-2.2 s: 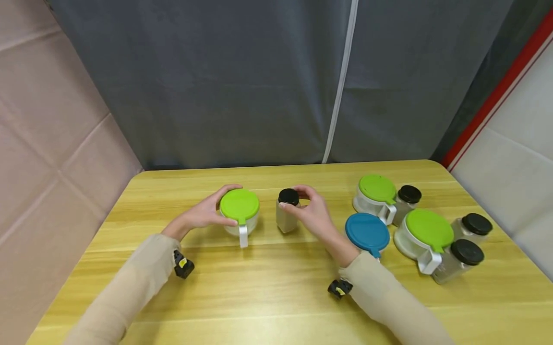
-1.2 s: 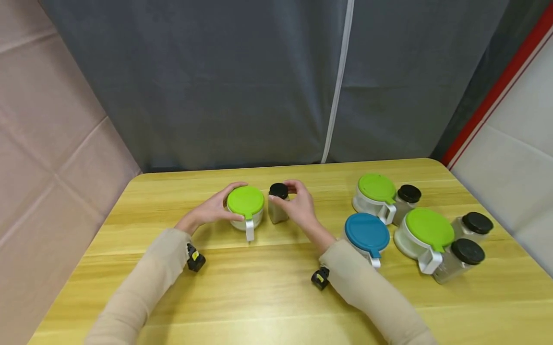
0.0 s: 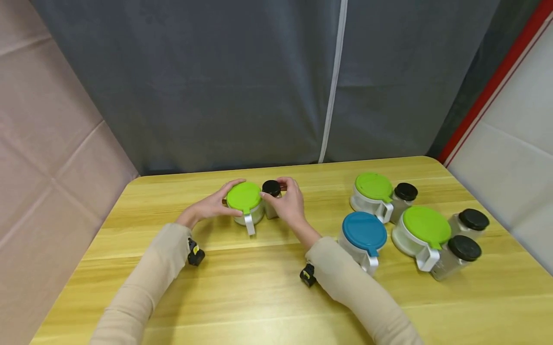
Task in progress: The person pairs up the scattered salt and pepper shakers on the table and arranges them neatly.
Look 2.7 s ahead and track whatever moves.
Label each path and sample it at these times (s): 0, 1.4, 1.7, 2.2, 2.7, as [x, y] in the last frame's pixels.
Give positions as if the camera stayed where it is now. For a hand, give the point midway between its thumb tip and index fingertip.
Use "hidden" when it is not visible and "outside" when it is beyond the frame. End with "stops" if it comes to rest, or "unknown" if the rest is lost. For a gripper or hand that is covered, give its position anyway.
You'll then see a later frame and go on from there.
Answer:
left hand: [242, 196] [237, 192] [233, 190] [235, 181] [244, 184]
right hand: [269, 187] [269, 186] [272, 185] [283, 181] [298, 183]

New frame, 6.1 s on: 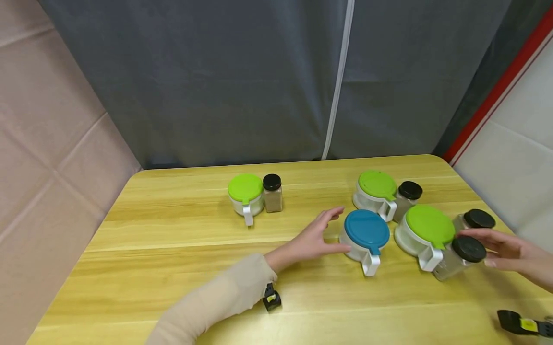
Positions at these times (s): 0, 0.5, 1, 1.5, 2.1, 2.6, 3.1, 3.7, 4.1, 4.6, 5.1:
white seasoning pot with blue lid: [365, 238] [365, 238] [365, 237] [367, 237] [364, 238] [362, 244] [352, 245] [338, 246] [328, 243] [319, 236] [308, 229]
glass shaker with black cap: [459, 258] [459, 258] [460, 259] [460, 260] [460, 261] [462, 261] [474, 258] [495, 251] [492, 237] [465, 225] [410, 215]
left hand: [347, 227] [358, 228] [365, 229] [367, 229] [366, 231] [364, 237] [354, 238] [340, 239] [329, 236] [320, 228] [308, 221]
right hand: [472, 245] [469, 247] [467, 248] [465, 249] [467, 250] [469, 248] [487, 244] [510, 234] [506, 218] [477, 205] [420, 201]

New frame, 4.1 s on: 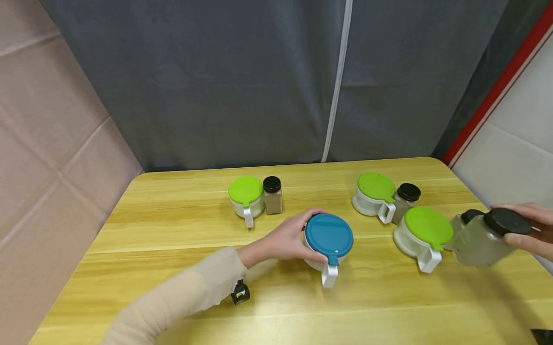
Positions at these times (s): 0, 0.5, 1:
white seasoning pot with blue lid: [327, 244] [318, 237] [308, 230]
glass shaker with black cap: [490, 238] [463, 226] [408, 216]
left hand: [329, 237] [319, 229] [307, 223]
right hand: [504, 219] [474, 206] [417, 203]

